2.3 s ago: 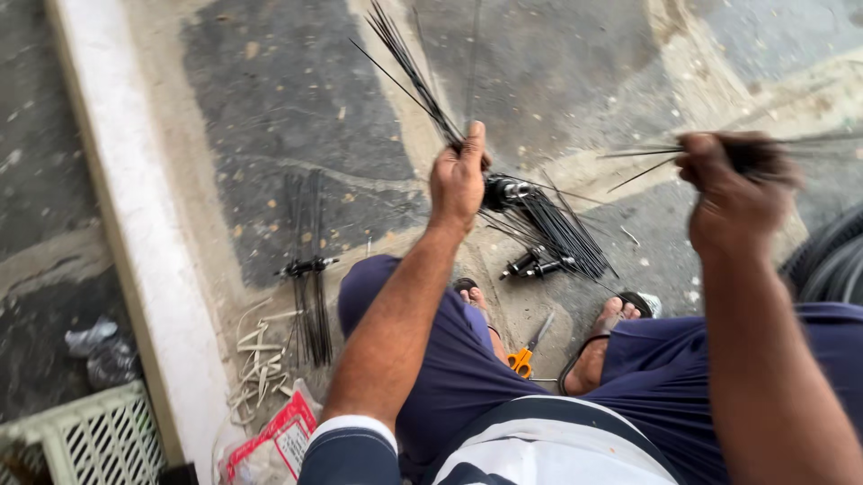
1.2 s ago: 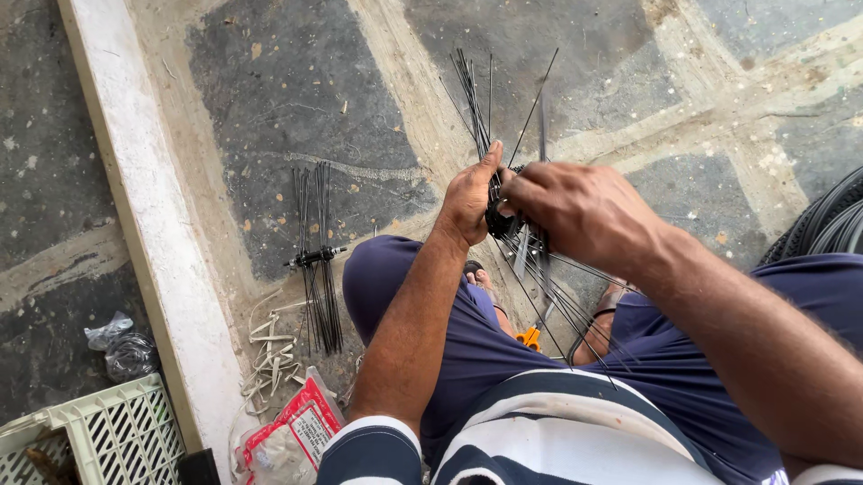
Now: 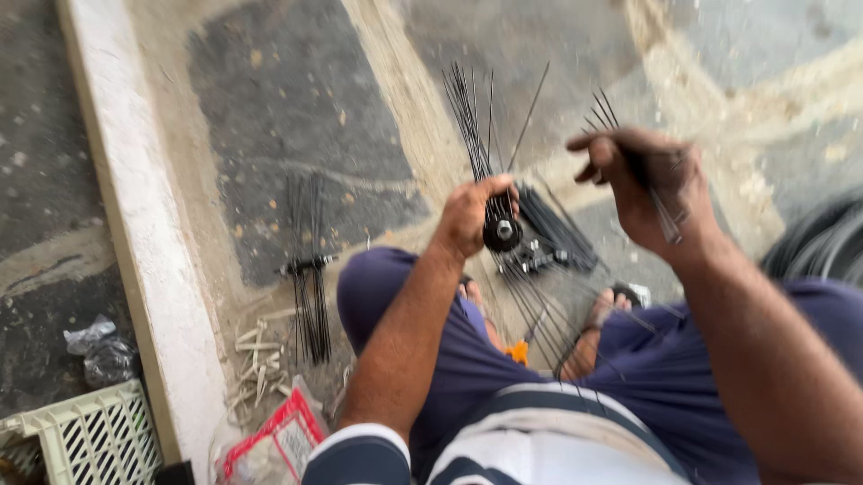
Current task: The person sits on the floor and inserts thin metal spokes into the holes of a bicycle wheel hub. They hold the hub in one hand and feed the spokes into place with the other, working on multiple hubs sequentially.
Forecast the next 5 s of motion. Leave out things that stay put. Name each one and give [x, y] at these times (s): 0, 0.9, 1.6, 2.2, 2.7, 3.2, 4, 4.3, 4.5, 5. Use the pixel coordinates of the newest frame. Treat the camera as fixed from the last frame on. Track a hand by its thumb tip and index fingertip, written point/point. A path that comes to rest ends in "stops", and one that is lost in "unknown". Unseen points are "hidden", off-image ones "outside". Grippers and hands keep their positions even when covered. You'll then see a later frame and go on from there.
black wheel hub with spokes: [502, 232] [498, 222] [493, 222] [494, 220] [491, 221] [491, 221] [500, 205] stops
bunch of black spokes: [636, 167] [633, 200] [614, 195] [568, 220] [586, 192] [556, 203] [620, 193] [612, 197] [581, 204] [608, 186]
left hand: [502, 180]/[511, 190] [485, 168]/[494, 184] [479, 169]/[486, 183] [475, 167]/[485, 182] [473, 167]/[485, 183] [471, 168]/[484, 184] [461, 168]/[480, 180] stops
right hand: [602, 149]/[581, 149] [593, 182]/[575, 198] [571, 188]/[564, 175] [522, 205]/[525, 184] [546, 175]/[539, 191] [530, 190]/[533, 191] [595, 189]/[583, 195] [582, 193]/[571, 199] [539, 196]/[543, 194] [574, 179]/[571, 176]

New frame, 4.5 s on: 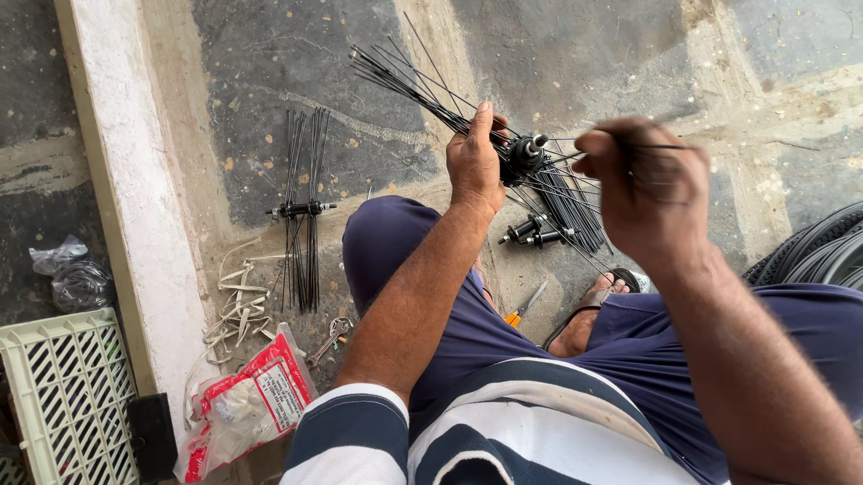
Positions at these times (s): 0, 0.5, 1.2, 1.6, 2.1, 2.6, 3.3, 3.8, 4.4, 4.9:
bunch of black spokes: [631, 151] [668, 132] [670, 119] [665, 135] [617, 128] [733, 164] [660, 172] [628, 162] [714, 158] [635, 159]
right hand: [584, 136]/[586, 137] [629, 120]/[622, 119] [628, 107]/[612, 117] [633, 119]/[618, 132] [583, 119]/[579, 129] [697, 154]/[710, 133] [621, 165]/[625, 156] [593, 150]/[598, 141] [681, 156]/[666, 148] [598, 148]/[589, 152]

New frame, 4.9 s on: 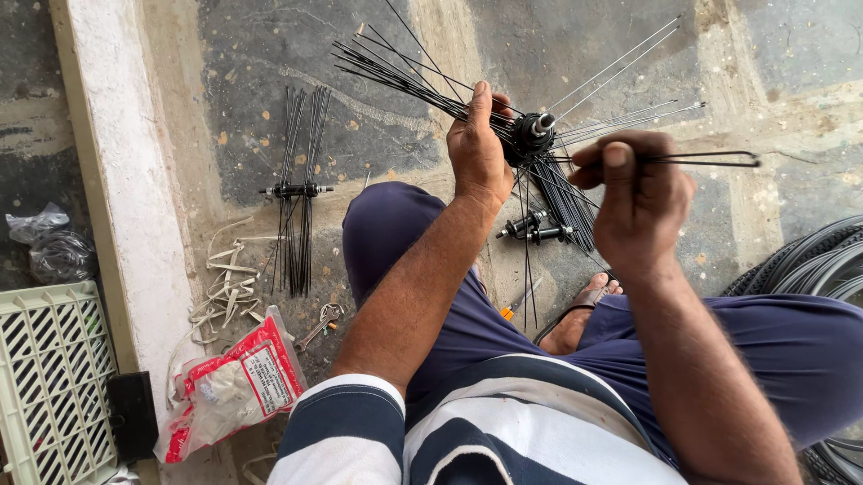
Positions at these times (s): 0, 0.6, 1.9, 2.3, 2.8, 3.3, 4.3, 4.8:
black wheel hub with spokes: [529, 137] [527, 138] [594, 116] [635, 194] [599, 206] [550, 143] [261, 164] [295, 187]
bunch of black spokes: [654, 159] [640, 144] [736, 239] [647, 146] [700, 148] [596, 186] [583, 198] [586, 196]
left hand: [477, 89]/[502, 106] [477, 91]/[500, 106] outside/[557, 55] [672, 48]/[606, 130] [656, 86]/[618, 145] [601, 49]/[564, 96] [198, 185]/[202, 174] [232, 231]/[242, 224]
right hand: [616, 145]/[605, 148] [601, 135]/[596, 136] [732, 169]/[731, 154] [607, 180]/[594, 158] [631, 165]/[629, 166] [598, 209]/[600, 182] [588, 210]/[592, 212] [603, 238]/[591, 226]

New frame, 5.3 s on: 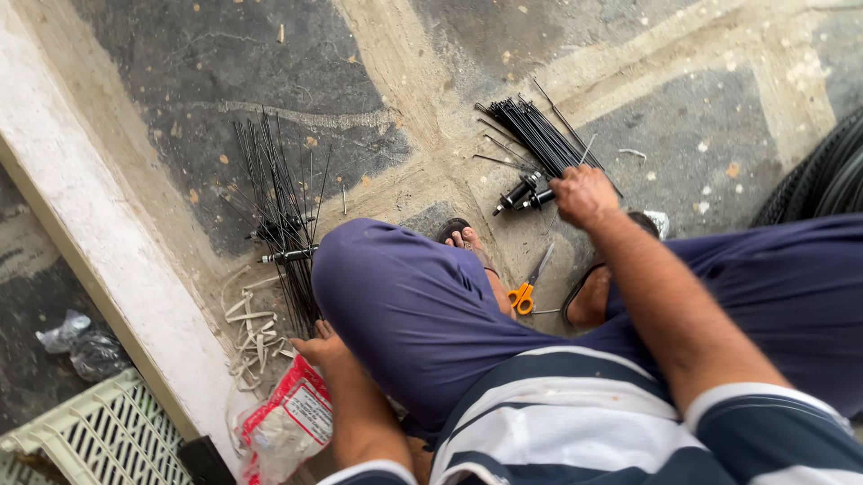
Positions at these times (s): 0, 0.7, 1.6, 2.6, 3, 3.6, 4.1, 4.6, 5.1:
bunch of black spokes: [583, 158] [565, 158] [818, 72] [705, 23] [533, 93] hidden hidden hidden hidden
black wheel hub: [542, 198] [536, 126] [529, 131] [509, 128] [512, 119] [507, 53] [508, 62] [513, 73] [514, 71]
bunch of black spokes: hidden hidden hidden hidden hidden [555, 137] [567, 131] [639, 61] [658, 64]
left hand: [280, 336]/[318, 313] [290, 156]/[275, 126] [545, 116]/[549, 93] [526, 112]/[530, 88] [518, 107]/[522, 81] [511, 69]/[506, 42] [511, 72]/[509, 45] stops
right hand: [555, 191]/[556, 191] [524, 151]/[540, 136] [756, 88]/[701, 101] [640, 33]/[610, 55] [562, 53]/[551, 43] [541, 131]/[567, 116] [559, 137]/[569, 127] [627, 55]/[624, 43] [637, 61]/[634, 61]

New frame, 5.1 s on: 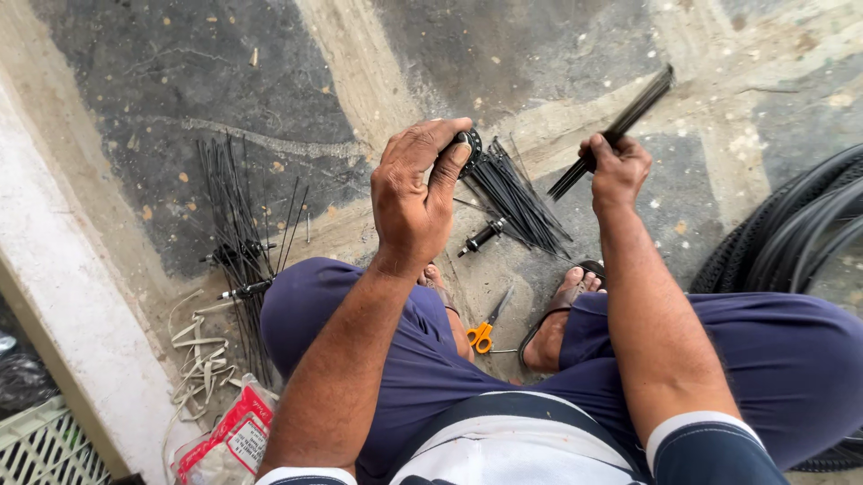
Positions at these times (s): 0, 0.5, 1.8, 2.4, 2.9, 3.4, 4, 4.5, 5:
black wheel hub: [462, 150] [479, 160] [475, 205] [479, 208] [483, 214] [468, 213] [471, 210] [473, 214] [474, 218]
bunch of black spokes: [614, 132] [650, 132] [621, 241] [531, 218] [514, 214] [561, 236] [527, 228] [501, 224] [507, 224]
left hand: [463, 148]/[464, 126] [484, 153]/[492, 134] [484, 199]/[493, 179] [482, 200]/[494, 180] [486, 203]/[498, 186] [474, 205]/[486, 186] [475, 202]/[484, 180] [476, 203]/[486, 184] [477, 208]/[486, 188]
right hand: [595, 126]/[593, 126] [629, 149]/[624, 133] [584, 239]/[575, 230] [504, 228]/[502, 209] [484, 220]/[482, 217] [536, 232]/[525, 236] [500, 233]/[498, 223] [479, 228]/[481, 225] [483, 227]/[482, 223]

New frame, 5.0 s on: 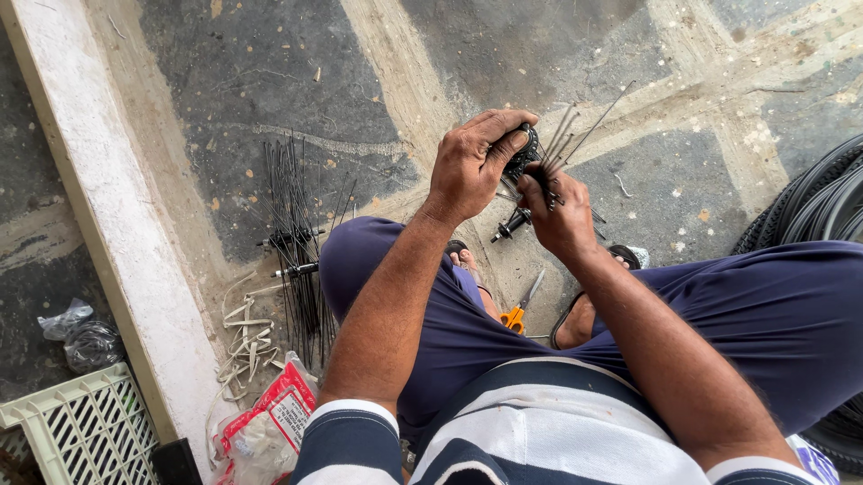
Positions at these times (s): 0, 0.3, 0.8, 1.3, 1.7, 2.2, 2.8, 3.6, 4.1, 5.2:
bunch of black spokes: [546, 174] [605, 170] [625, 134] [599, 143] [625, 126] [590, 144] [625, 112] [635, 107] [635, 103] [640, 97]
right hand: [525, 178]/[523, 179] [579, 166]/[565, 176] [592, 122]/[582, 129] [567, 131]/[563, 139] [594, 120]/[585, 119] [584, 134]/[569, 127] [595, 94]/[582, 109] [604, 100]/[589, 104] [608, 84]/[583, 103] [612, 86]/[589, 104]

